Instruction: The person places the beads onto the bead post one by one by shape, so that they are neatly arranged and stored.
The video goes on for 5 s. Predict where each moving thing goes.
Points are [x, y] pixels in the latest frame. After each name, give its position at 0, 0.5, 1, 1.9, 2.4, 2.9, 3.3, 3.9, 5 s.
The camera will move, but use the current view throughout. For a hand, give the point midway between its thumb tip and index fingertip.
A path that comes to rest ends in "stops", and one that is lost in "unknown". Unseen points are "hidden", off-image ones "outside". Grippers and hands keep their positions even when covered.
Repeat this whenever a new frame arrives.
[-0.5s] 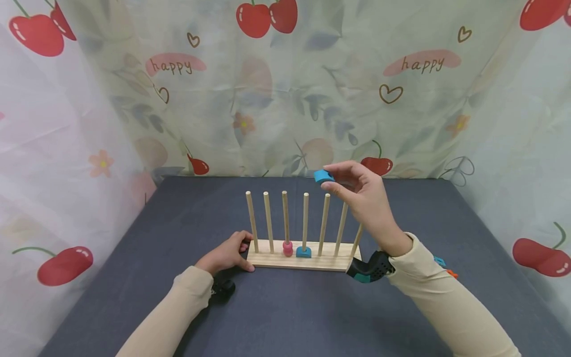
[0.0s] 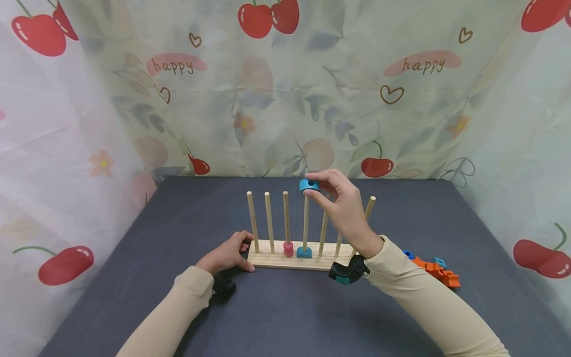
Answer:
teal arch-shaped bead: [309, 185] [307, 195] [305, 202] [305, 227] [305, 243] [303, 248] stops
right hand: [306, 186] [301, 194] [305, 199] [304, 224] [304, 239] [304, 244] [304, 245] [314, 251] [409, 229]

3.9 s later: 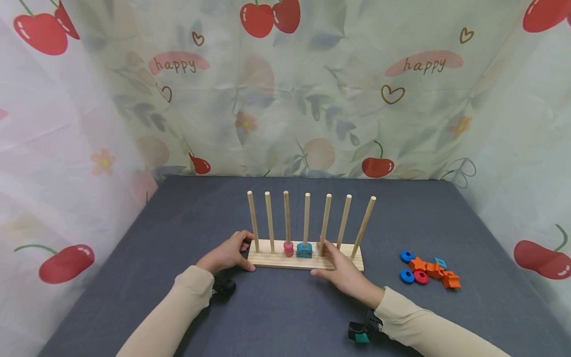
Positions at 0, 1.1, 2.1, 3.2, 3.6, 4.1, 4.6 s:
teal arch-shaped bead: [440, 263] [440, 263] [441, 260] [427, 226] [411, 203] [397, 175] [361, 174]
right hand: [315, 250] [410, 229] [430, 256] [420, 222] [403, 197] [386, 174] [353, 177]

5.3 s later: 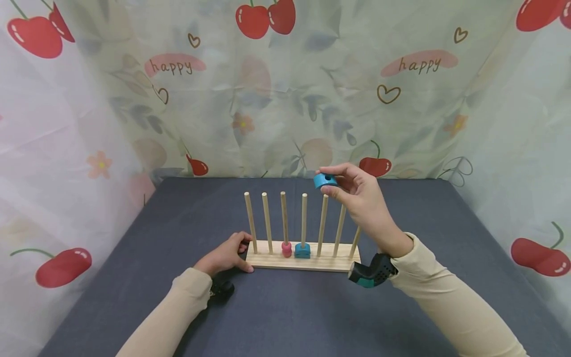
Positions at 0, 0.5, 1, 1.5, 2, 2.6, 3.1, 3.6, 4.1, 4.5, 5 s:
teal arch-shaped bead: [325, 181] [312, 187] [306, 192] [304, 196] [304, 200] [304, 214] [303, 237] [302, 243] stops
right hand: [319, 182] [307, 187] [301, 191] [298, 195] [301, 197] [302, 213] [301, 233] [301, 239] [301, 242] [305, 242] [326, 256]

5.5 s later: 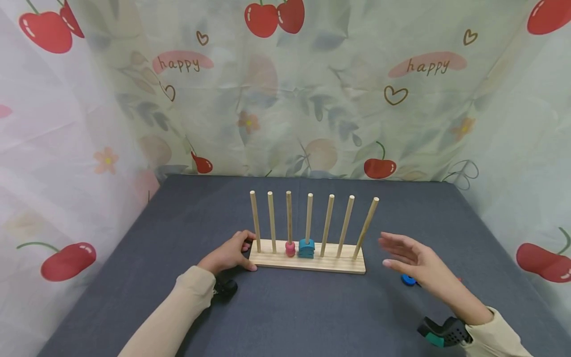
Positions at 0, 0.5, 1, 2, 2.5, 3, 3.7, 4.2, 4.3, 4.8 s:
blue ring bead: [409, 280] [409, 280] [409, 280] [409, 277] [407, 268] [395, 230] [360, 194] [339, 191] [337, 191] [331, 198]
right hand: [378, 244] [400, 252] [403, 269] [400, 274] [397, 266] [387, 230] [356, 196] [334, 192] [332, 193] [327, 196]

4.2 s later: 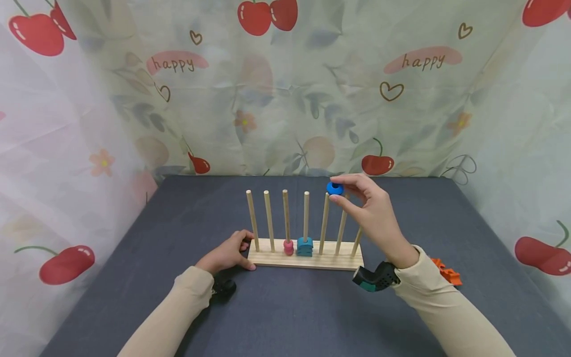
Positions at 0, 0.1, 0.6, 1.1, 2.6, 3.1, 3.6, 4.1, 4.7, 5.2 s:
blue ring bead: [335, 188] [332, 189] [327, 196] [326, 209] [321, 249] stops
right hand: [331, 190] [328, 191] [324, 194] [325, 206] [321, 243] [321, 244] [323, 243] [338, 253] [373, 243] [401, 230]

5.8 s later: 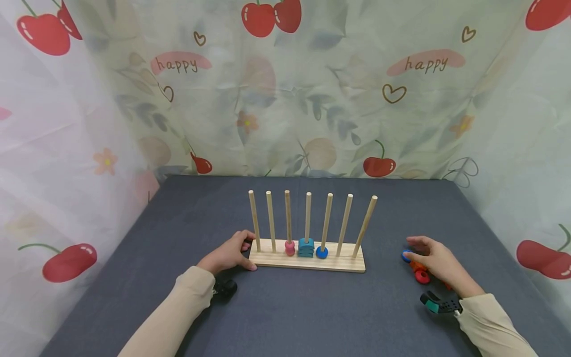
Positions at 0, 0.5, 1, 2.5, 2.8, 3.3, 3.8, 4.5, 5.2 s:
blue ring bead: [407, 256] [407, 255] [407, 253] [373, 182] [355, 183] [336, 187] [329, 196] [326, 219] [323, 247]
right hand: [400, 244] [397, 250] [397, 249] [367, 182] [350, 183] [330, 189] [324, 195] [326, 213] [321, 241]

